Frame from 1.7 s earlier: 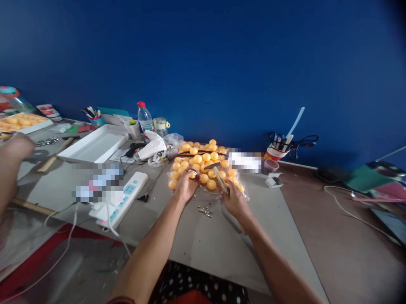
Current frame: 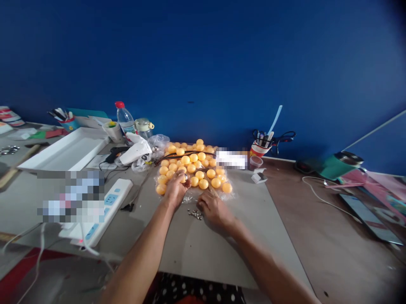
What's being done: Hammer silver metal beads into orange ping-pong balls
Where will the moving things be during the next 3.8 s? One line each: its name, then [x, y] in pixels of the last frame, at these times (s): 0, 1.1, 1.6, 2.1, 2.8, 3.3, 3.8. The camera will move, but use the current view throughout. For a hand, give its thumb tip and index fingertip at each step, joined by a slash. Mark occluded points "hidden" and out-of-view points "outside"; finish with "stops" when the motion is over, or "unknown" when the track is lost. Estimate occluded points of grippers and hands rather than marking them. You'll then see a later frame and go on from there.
orange ping-pong ball: [183, 178] [187, 175] [191, 178] [194, 180] [198, 183] [201, 185] [202, 186]
left hand: [185, 173]/[183, 172] [189, 174]/[188, 171] [193, 179]/[191, 172] [196, 182]/[195, 175] [200, 186]/[199, 178] [203, 189]/[203, 179] [205, 190]/[205, 181]
right hand: [202, 202]/[199, 206] [207, 190]/[209, 192] stops

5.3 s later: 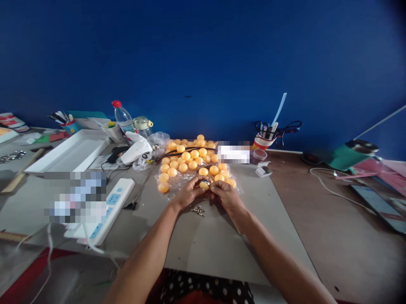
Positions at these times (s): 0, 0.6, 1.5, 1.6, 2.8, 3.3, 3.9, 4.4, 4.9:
wooden-handled hammer: [228, 214] [228, 214] [228, 214] [228, 214] [222, 194] [220, 191] [215, 190] [211, 191] [210, 194]
orange ping-pong ball: [204, 186] [204, 186] [203, 182] [201, 181] [187, 174] [186, 174] [186, 174] stops
left hand: [208, 189]/[208, 181] [209, 189]/[209, 181] [206, 185]/[207, 177] [204, 182]/[204, 175] [195, 176]/[189, 169] [193, 175]/[188, 169] [195, 176]/[188, 169] [193, 177]/[186, 172] [191, 179]/[185, 172]
right hand: [209, 187]/[211, 190] [209, 187]/[213, 188] [214, 182]/[217, 184] [216, 180]/[219, 182] [217, 187]/[215, 184] [214, 185]/[210, 181] [209, 190]/[211, 190] [207, 194]/[208, 195] [207, 196]/[208, 197]

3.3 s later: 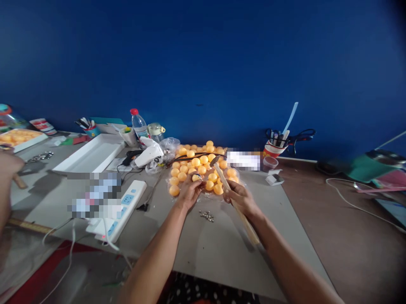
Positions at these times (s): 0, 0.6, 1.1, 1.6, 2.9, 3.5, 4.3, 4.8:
wooden-handled hammer: [232, 196] [226, 195] [222, 196] [220, 199] [221, 199] [221, 199] [222, 197] [220, 199]
right hand: [224, 190]/[220, 186] [219, 195]/[221, 196] [217, 199]/[218, 200] [217, 202]/[217, 202] [217, 202]/[216, 202] [217, 203]/[214, 200] [219, 202]/[216, 201] [217, 204]/[217, 205]

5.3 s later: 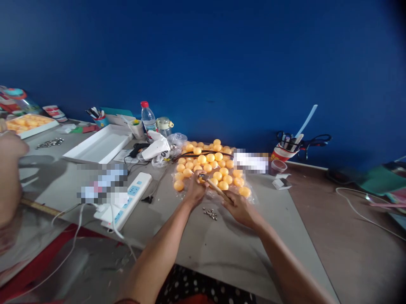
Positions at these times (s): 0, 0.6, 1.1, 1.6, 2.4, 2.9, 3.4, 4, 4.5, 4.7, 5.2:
wooden-handled hammer: [225, 198] [224, 198] [225, 198] [231, 192] [229, 196] stops
left hand: [207, 184]/[206, 174] [207, 185]/[206, 176] [209, 185]/[206, 177] [205, 172]/[203, 173] [192, 166]/[198, 171] [194, 166]/[199, 172] [198, 168]/[200, 172] [200, 171]/[197, 172] [191, 166]/[196, 171] [191, 166]/[198, 170] [197, 168]/[197, 172]
right hand: [223, 202]/[223, 203] [222, 202]/[219, 201] [222, 201]/[218, 199] [225, 194]/[227, 198] [221, 195]/[219, 194] stops

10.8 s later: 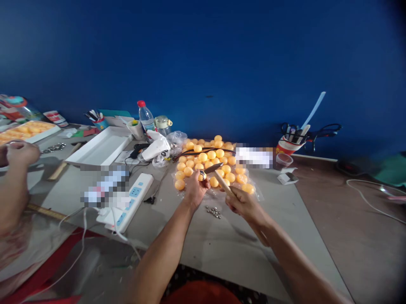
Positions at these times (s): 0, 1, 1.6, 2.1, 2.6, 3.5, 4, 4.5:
right hand: [223, 196]/[221, 195] [222, 194]/[223, 201] [223, 192]/[223, 199] [225, 190]/[224, 197] [227, 188]/[222, 192] [224, 192]/[224, 200] [224, 192]/[224, 199] [224, 191]/[227, 201]

